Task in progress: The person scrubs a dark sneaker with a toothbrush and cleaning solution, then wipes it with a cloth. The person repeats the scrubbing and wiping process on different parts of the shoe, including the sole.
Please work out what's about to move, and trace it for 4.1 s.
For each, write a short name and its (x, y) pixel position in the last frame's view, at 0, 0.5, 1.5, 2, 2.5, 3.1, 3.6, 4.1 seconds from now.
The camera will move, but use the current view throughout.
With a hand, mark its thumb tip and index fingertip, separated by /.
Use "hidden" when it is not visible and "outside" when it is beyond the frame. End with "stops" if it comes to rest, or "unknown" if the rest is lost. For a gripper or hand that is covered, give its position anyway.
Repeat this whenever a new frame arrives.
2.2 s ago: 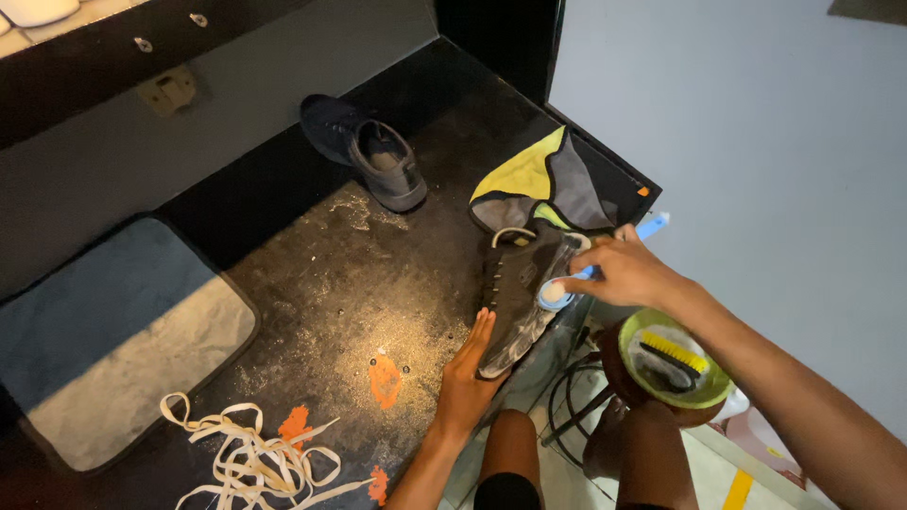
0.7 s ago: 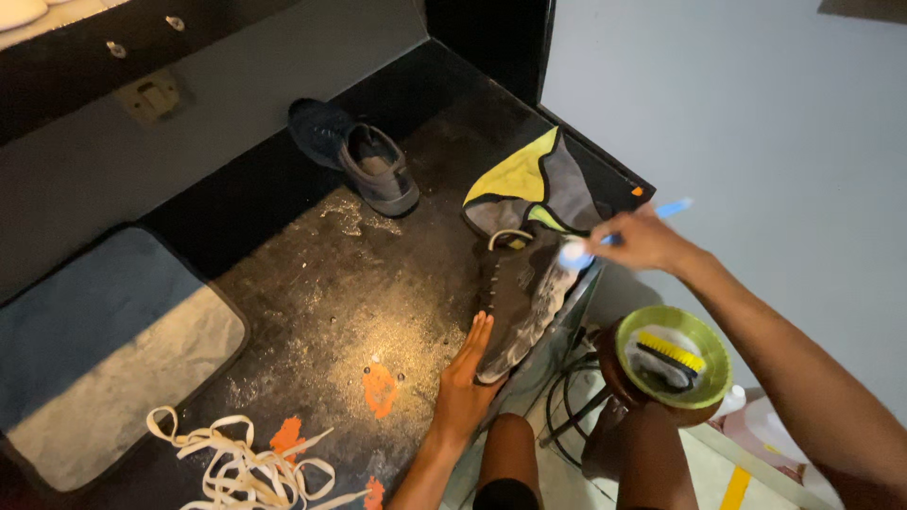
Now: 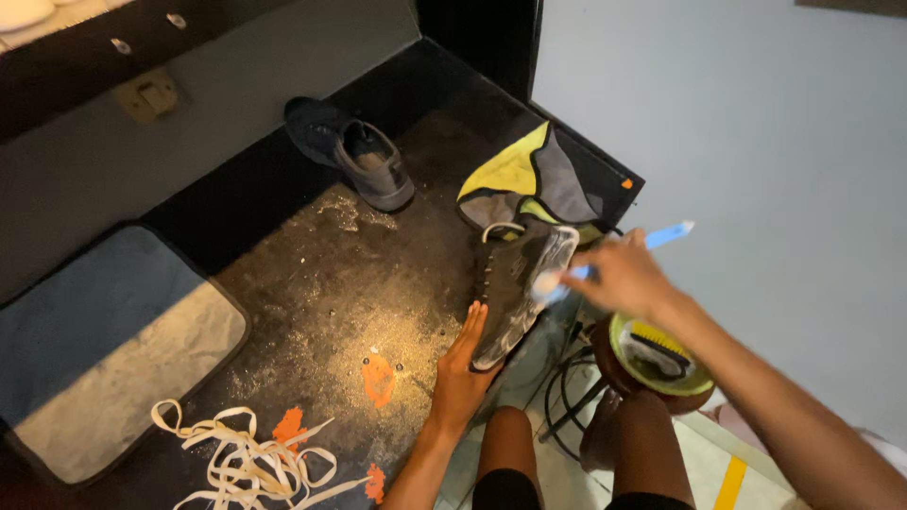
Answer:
light blue long-handled brush: (611, 258) (605, 255) (572, 319) (603, 263) (646, 217) (636, 210) (640, 220) (617, 262)
right hand: (560, 290)/(564, 291) (543, 307)/(569, 296) (492, 358)/(529, 335) (555, 288)/(570, 289) (584, 236)/(603, 241) (578, 228)/(595, 237) (585, 233)/(606, 250) (567, 288)/(578, 293)

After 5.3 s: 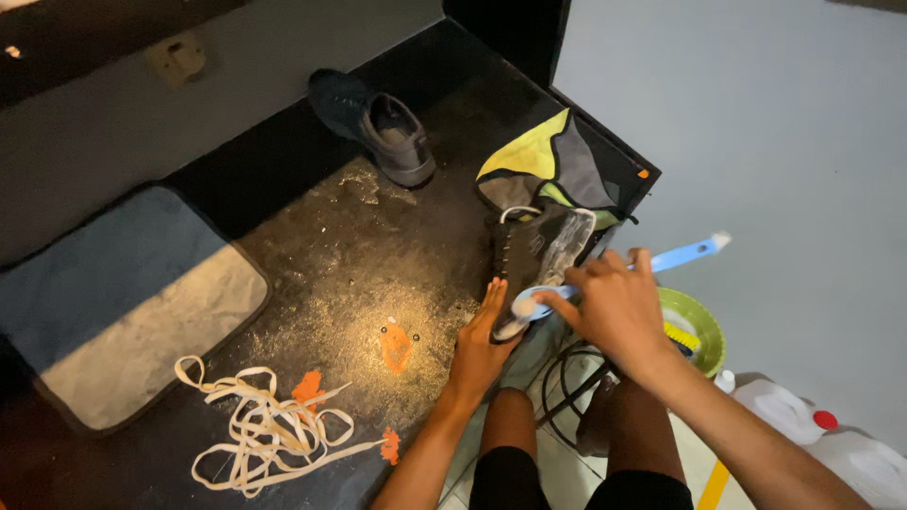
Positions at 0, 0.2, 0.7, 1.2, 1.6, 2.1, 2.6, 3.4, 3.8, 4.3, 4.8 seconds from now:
dark sneaker with light heel loop: (536, 264) (535, 265) (536, 269) (538, 267) (536, 267) (542, 270) (539, 278) (531, 291) (532, 290) (533, 288) (525, 285)
light blue long-handled brush: (621, 275) (579, 299) (642, 239) (621, 258) (627, 220) (640, 191) (646, 196) (643, 217) (629, 240) (645, 225) (609, 252)
left hand: (524, 337)/(508, 288) (516, 343)/(505, 289) (520, 344)/(509, 289) (522, 339)/(507, 287) (521, 345)/(510, 289) (502, 348)/(512, 292) (501, 353)/(507, 303) (478, 371)/(496, 317) (491, 364)/(498, 318) (478, 367)/(497, 318) (492, 358)/(493, 315)
right hand: (541, 304)/(569, 295) (506, 341)/(534, 327) (569, 267)/(600, 270) (566, 286)/(586, 290) (572, 254)/(591, 251) (598, 224)/(605, 226) (602, 217)/(610, 230) (598, 238)/(610, 248) (586, 270)/(581, 262) (606, 235)/(618, 252) (564, 287)/(579, 285)

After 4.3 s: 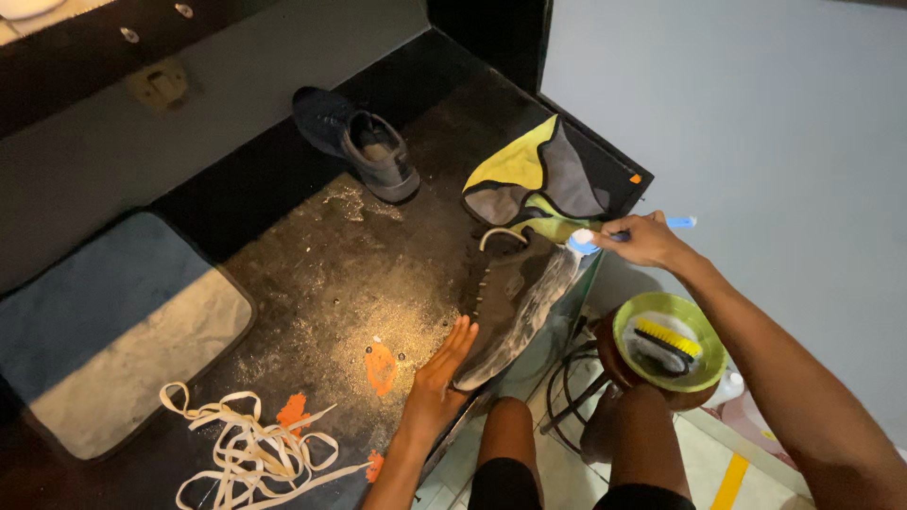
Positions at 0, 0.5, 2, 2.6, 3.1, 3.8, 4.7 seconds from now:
dark sneaker with light heel loop: (514, 305) (506, 302) (511, 291) (515, 294) (514, 296) (534, 294) (519, 289)
light blue long-handled brush: (631, 232) (584, 266) (563, 324) (630, 252) (639, 251) (692, 377) (643, 370)
left hand: (461, 386)/(477, 337) (475, 377)/(473, 335) (491, 373)/(481, 319) (494, 370)/(485, 320) (493, 372)/(480, 321) (510, 368)/(497, 316) (499, 363)/(486, 308)
right hand: (591, 245)/(605, 261) (546, 302)/(563, 298) (512, 343)/(541, 325) (578, 264)/(598, 269) (582, 262)/(591, 267) (654, 375)/(658, 371) (569, 172)/(565, 158)

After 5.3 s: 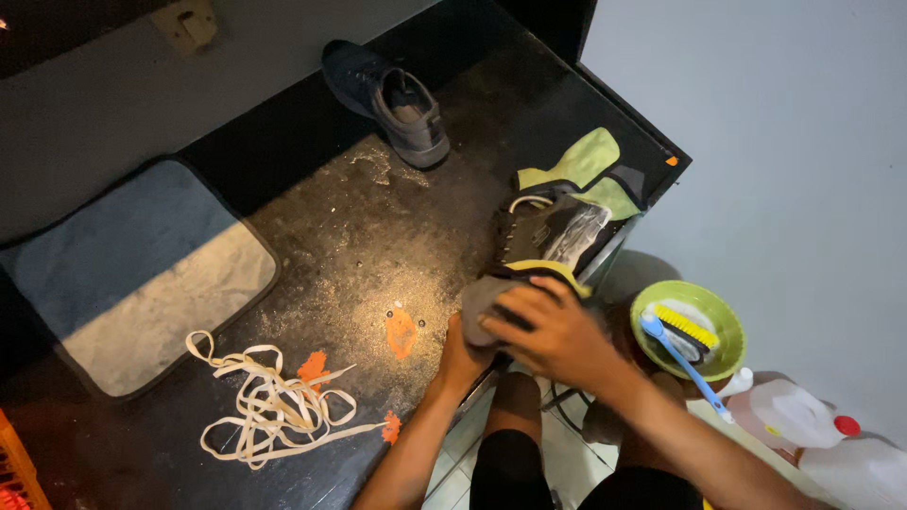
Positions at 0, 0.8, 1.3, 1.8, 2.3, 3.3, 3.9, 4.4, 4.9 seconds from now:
dark sneaker with light heel loop: (548, 251) (531, 261) (536, 256) (544, 256) (534, 259) (548, 240) (519, 246) (532, 230) (542, 217)
yellow and grey cloth: (516, 297) (573, 242) (590, 223) (604, 208) (594, 246) (526, 299) (564, 255) (542, 279) (530, 273)
left hand: (524, 330)/(509, 293) (523, 326)/(505, 277) (526, 329)/(508, 280) (529, 329)/(512, 280) (526, 329)/(504, 277) (500, 330)/(494, 338) (519, 330)/(499, 279) (510, 330)/(504, 316) (510, 335)/(503, 327)
right hand: (504, 352)/(490, 333) (574, 252)/(577, 233) (585, 237)/(575, 224) (599, 218)/(592, 201) (575, 281)/(570, 257) (484, 331)/(485, 304) (627, 198)/(598, 212) (578, 243)/(573, 191) (490, 325)/(485, 311)

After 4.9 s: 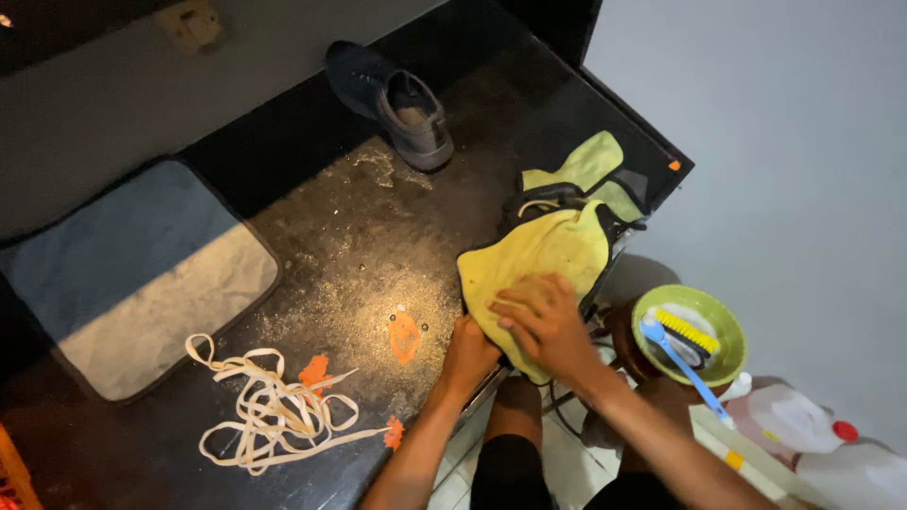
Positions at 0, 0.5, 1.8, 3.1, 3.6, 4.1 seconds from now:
dark sneaker with light heel loop: (548, 220) (538, 269) (540, 269) (554, 246) (555, 245) (548, 260)
yellow and grey cloth: (537, 276) (573, 229) (575, 243) (522, 315) (536, 312) (604, 224)
left hand: (514, 338)/(507, 330) (531, 329)/(512, 283) (529, 332)/(511, 286) (507, 341)/(512, 315) (517, 337)/(514, 315) (533, 331)/(514, 283)
right hand: (498, 328)/(492, 314) (587, 242)/(586, 238) (581, 255)/(577, 238) (531, 336)/(514, 323) (561, 294)/(547, 273) (603, 219)/(603, 214)

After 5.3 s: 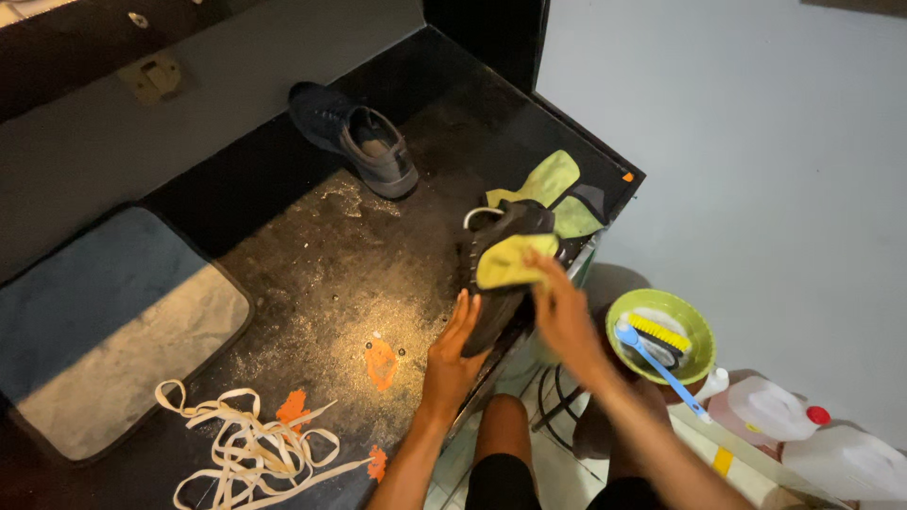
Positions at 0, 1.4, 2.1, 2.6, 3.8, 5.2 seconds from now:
dark sneaker with light heel loop: (507, 272) (531, 263) (515, 279) (500, 249) (556, 273) (537, 271)
light blue long-handled brush: (662, 371) (662, 371) (662, 371) (662, 371) (665, 359) (699, 365)
yellow and grey cloth: (520, 264) (595, 259) (572, 214) (582, 200) (553, 202) (553, 202)
left hand: (492, 352)/(481, 304) (521, 385)/(449, 285) (499, 262)/(475, 234) (500, 211)/(480, 220) (575, 306)/(546, 287) (559, 279)/(529, 274)
right hand: (538, 294)/(531, 266) (579, 240)/(583, 219) (544, 255)/(553, 218) (598, 144)/(599, 143) (641, 358)/(645, 357) (656, 334)/(656, 330)

